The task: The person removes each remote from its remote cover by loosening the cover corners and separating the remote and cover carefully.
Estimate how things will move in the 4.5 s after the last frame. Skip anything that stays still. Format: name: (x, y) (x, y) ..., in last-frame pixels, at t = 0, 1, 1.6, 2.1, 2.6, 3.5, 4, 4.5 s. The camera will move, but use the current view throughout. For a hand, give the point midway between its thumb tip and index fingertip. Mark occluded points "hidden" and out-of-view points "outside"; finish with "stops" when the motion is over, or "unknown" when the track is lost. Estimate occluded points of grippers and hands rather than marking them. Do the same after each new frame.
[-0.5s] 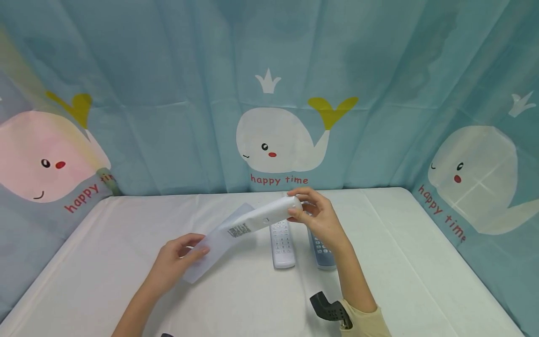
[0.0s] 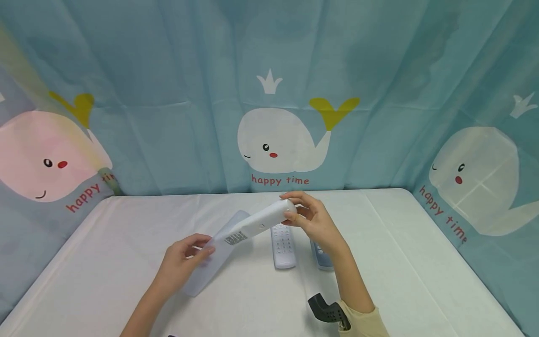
white remote with colored buttons: (259, 222) (266, 212) (271, 207) (270, 208) (267, 210) (260, 219) (257, 223) (252, 229)
translucent silicone remote cover: (214, 256) (210, 254) (199, 251) (190, 249) (182, 252) (157, 256) (149, 257) (142, 258)
left hand: (207, 247) (201, 247) (188, 244) (179, 242) (168, 245) (144, 247) (137, 246) (129, 247)
right hand: (277, 207) (291, 196) (294, 195) (287, 198) (279, 203) (267, 215) (265, 224) (256, 237)

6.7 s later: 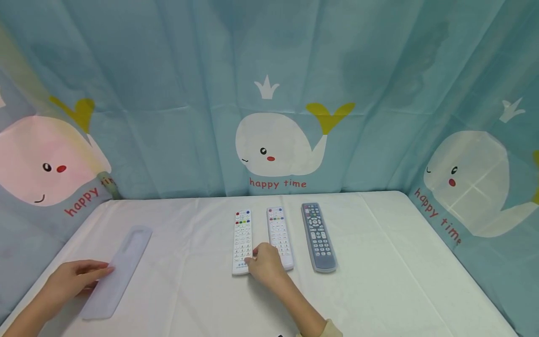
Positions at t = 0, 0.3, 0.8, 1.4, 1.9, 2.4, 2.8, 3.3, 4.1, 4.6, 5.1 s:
left hand: (101, 274) (101, 272) (97, 274) (115, 253) (158, 236) (198, 228) (222, 222) (248, 221) (263, 223) (267, 231) (269, 234)
right hand: (242, 260) (243, 258) (243, 255) (245, 253) (262, 238) (278, 229) (283, 225) (288, 222) (285, 227) (282, 233) (283, 236)

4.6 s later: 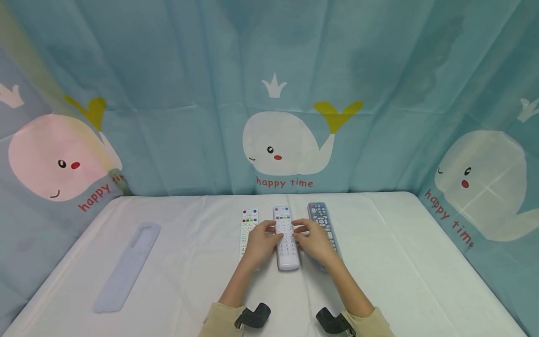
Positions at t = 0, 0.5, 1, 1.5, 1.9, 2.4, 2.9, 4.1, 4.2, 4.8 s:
white remote in translucent cover: (286, 238) (288, 238) (290, 233) (289, 230) (288, 229) (286, 231) (289, 230) (287, 216) (287, 219) (284, 230)
left hand: (273, 230) (274, 233) (276, 230) (276, 228) (274, 225) (272, 226) (274, 223) (276, 219) (276, 220) (276, 224)
right hand: (288, 232) (288, 235) (292, 231) (292, 229) (292, 229) (291, 229) (293, 225) (295, 216) (294, 216) (289, 221)

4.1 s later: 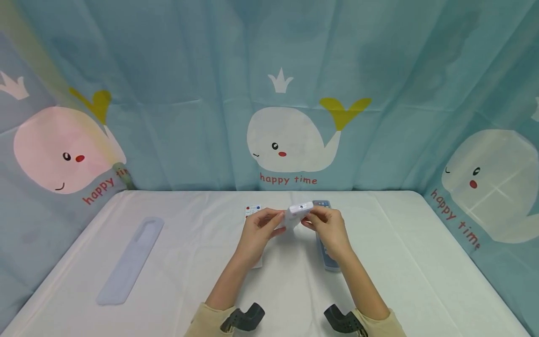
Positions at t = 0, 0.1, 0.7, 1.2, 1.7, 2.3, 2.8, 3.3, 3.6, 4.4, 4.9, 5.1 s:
white remote in translucent cover: (295, 214) (294, 217) (292, 228) (289, 231) (290, 235) stops
right hand: (300, 214) (298, 214) (293, 218) (292, 219) (293, 213) (293, 210) (291, 205) (290, 207) stops

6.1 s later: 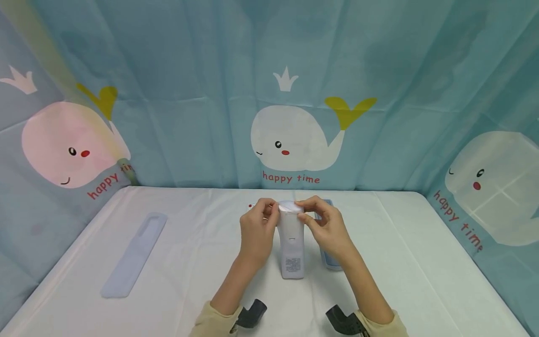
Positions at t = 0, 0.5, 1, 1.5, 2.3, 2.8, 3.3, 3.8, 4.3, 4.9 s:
left hand: (272, 207) (273, 207) (277, 207) (283, 210) stops
right hand: (292, 213) (291, 214) (293, 214) (298, 214) (301, 211) (298, 215) (302, 218) (301, 213) (302, 210) (304, 208)

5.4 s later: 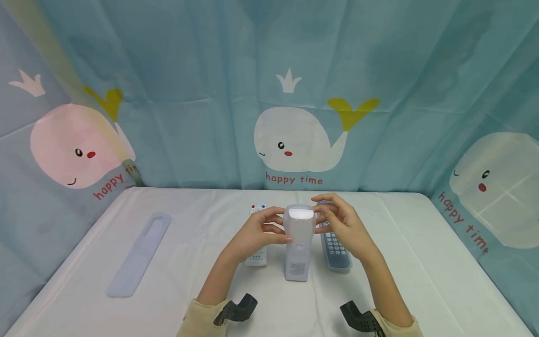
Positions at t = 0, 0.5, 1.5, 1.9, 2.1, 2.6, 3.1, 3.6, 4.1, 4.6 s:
white remote in translucent cover: (298, 242) (298, 238) (295, 228) stops
left hand: (287, 228) (290, 234) (287, 226) (287, 230) (287, 230) (286, 233) (286, 235) (288, 239) (288, 240) (289, 244)
right hand: (311, 206) (307, 207) (299, 230) (300, 234) (300, 234) (300, 238) (299, 239) (299, 243) stops

